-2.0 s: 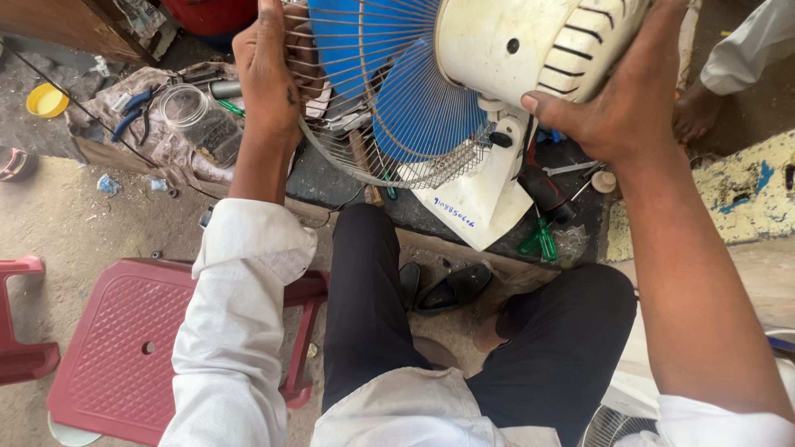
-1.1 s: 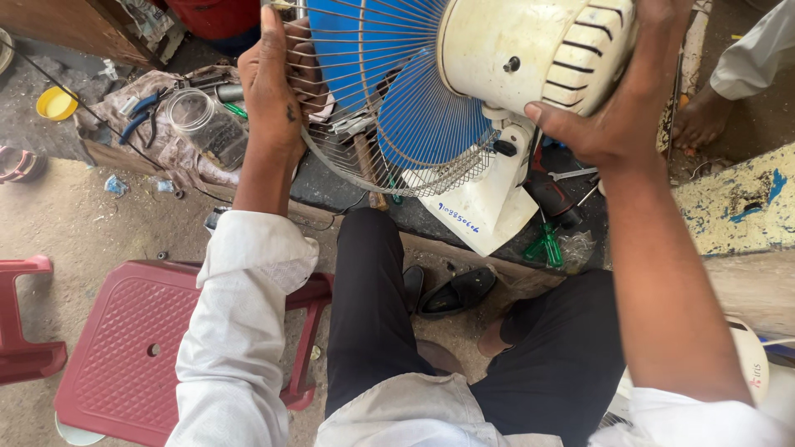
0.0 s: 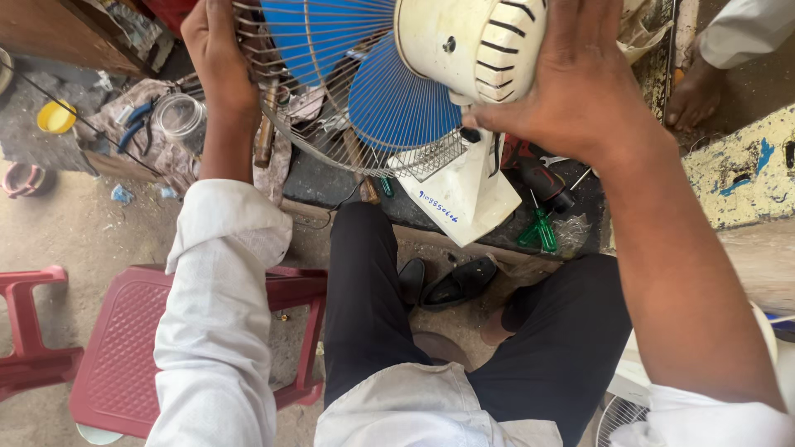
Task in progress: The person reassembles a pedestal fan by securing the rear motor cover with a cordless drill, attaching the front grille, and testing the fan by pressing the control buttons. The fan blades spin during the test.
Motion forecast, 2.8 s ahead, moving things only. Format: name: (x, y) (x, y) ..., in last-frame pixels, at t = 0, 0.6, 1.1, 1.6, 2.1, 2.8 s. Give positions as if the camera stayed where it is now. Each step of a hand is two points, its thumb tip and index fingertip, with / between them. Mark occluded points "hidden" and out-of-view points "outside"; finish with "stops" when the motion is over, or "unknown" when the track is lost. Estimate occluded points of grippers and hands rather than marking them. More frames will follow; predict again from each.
cream fan with blue blades and wire grille: (420, 68) (418, 62) (436, 66) (441, 68) stops
left hand: outside/(241, 35) outside/(222, 13) (458, 141)/(433, 20) (497, 104)/outside (511, 118)/(451, 26) (504, 228)/(476, 178)
right hand: (481, 125)/outside (479, 129)/(551, 12) (477, 145)/(574, 50) (495, 144)/(573, 76) (513, 171)/(562, 122) (486, 250)/(479, 233)

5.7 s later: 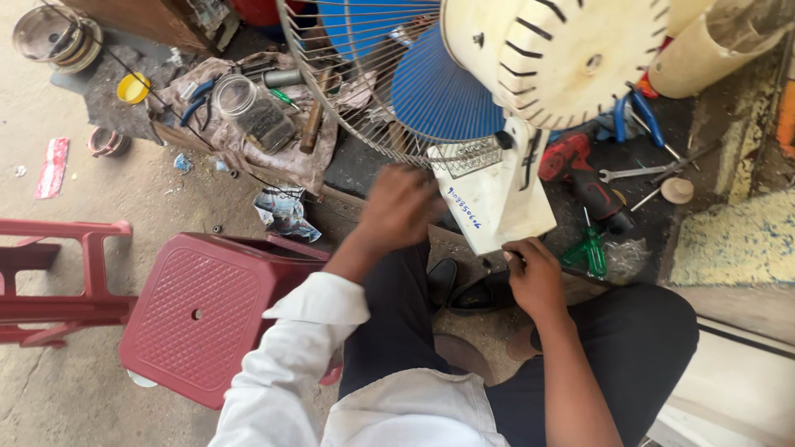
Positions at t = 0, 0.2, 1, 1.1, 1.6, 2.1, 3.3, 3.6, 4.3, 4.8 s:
left hand: (434, 203)/(432, 182) (291, 141)/(292, 143) (246, 105)/(242, 103) (242, 109)/(240, 108) (242, 109)/(242, 109) (246, 108)/(244, 110) (241, 115)/(243, 115) (243, 117)/(243, 118) (240, 87)/(241, 83) (316, 139)/(324, 130)
right hand: (509, 255)/(507, 248) (507, 257)/(506, 250) (521, 253)/(520, 245) (522, 253)/(519, 244) (522, 250)/(521, 242) (523, 248)/(521, 239) (547, 236)/(549, 233) (550, 237)/(552, 234) (550, 235)/(550, 232) (552, 236)/(573, 216)

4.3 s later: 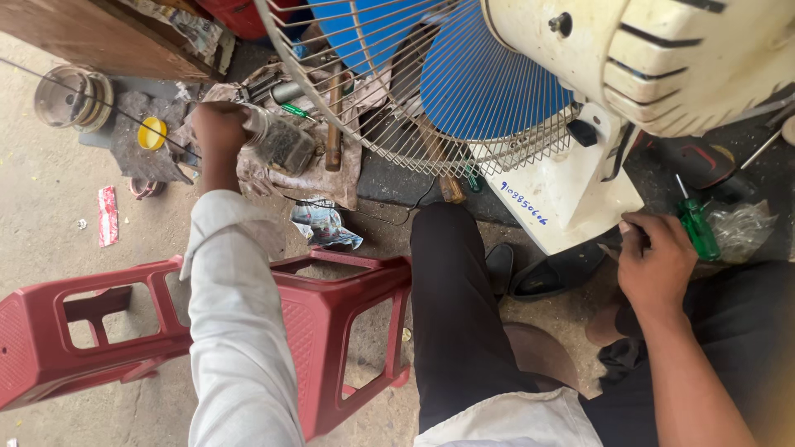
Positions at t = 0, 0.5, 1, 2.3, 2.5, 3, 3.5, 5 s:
red and black cordless drill: (689, 161) (689, 161) (689, 161) (689, 161) (689, 161) (689, 161) (689, 161) (669, 116)
small dark screw: hidden hidden (606, 276) (740, 61) (732, 60) (740, 49) (742, 63) (765, 47)
left hand: (243, 111)/(244, 106) (335, 173)/(342, 160) (589, 265)/(599, 268) outside outside outside outside outside
right hand: (627, 225)/(627, 222) (638, 235)/(666, 209) (608, 279)/(629, 268) (740, 87)/(733, 70) (727, 88)/(726, 69) (727, 77)/(744, 62) (717, 78)/(751, 60) (655, 151)/(682, 115)

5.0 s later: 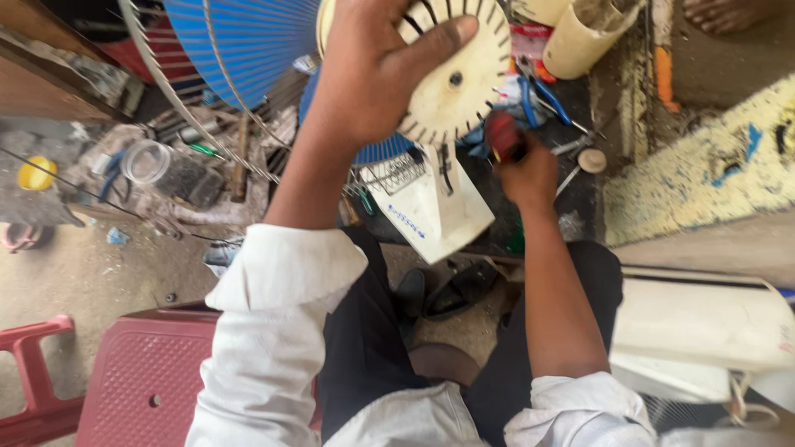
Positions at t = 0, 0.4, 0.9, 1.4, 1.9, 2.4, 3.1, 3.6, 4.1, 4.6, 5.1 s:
red and black cordless drill: (507, 139) (696, 147) (718, 202) (678, 226) (646, 247) (633, 234) (621, 240) (681, 171) (663, 224) (631, 233) (650, 236)
left hand: (472, 27)/outside (462, 58)/outside (445, 80)/outside (457, 76)/outside (457, 73)/outside (439, 53)/outside (440, 64)/outside (432, 41)/outside (554, 156)/(570, 38) (512, 25)/(529, 18) outside
right hand: (502, 165)/(515, 138) (634, 193)/(715, 129) (648, 258)/(724, 204) (603, 271)/(682, 202) (585, 294)/(652, 237) (590, 291)/(652, 231) (581, 291)/(643, 217) (615, 265)/(643, 150) (603, 267)/(630, 157) (594, 275)/(634, 151) (610, 266)/(645, 141)

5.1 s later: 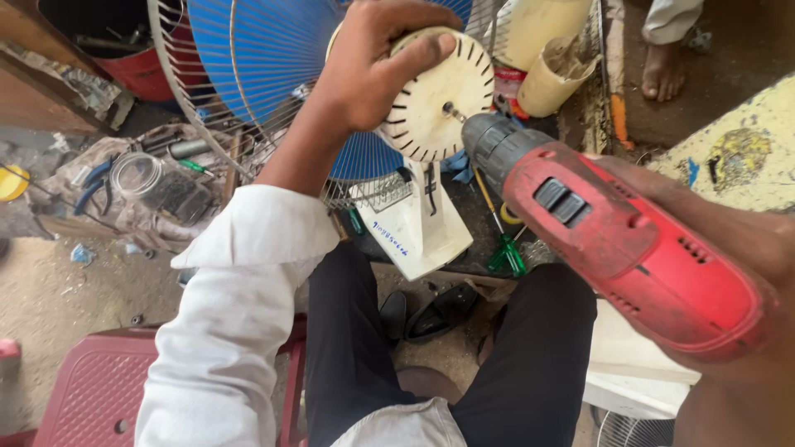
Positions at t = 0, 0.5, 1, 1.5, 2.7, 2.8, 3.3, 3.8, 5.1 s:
red and black cordless drill: (609, 236) (613, 225) (605, 212) (563, 265) (535, 271) stops
left hand: (445, 43)/(449, 27) (445, 41)/(449, 26) (449, 42)/(455, 21) (447, 170)/(427, 55) (349, 106)/(344, 92) (347, 99)/(344, 88) (343, 84)/(343, 102) (342, 86)/(343, 102) (347, 97)/(342, 96)
right hand: (577, 260)/(599, 157) (576, 258)/(596, 155) (571, 261)/(590, 160) (526, 280)/(558, 237) (509, 276)/(529, 247) stops

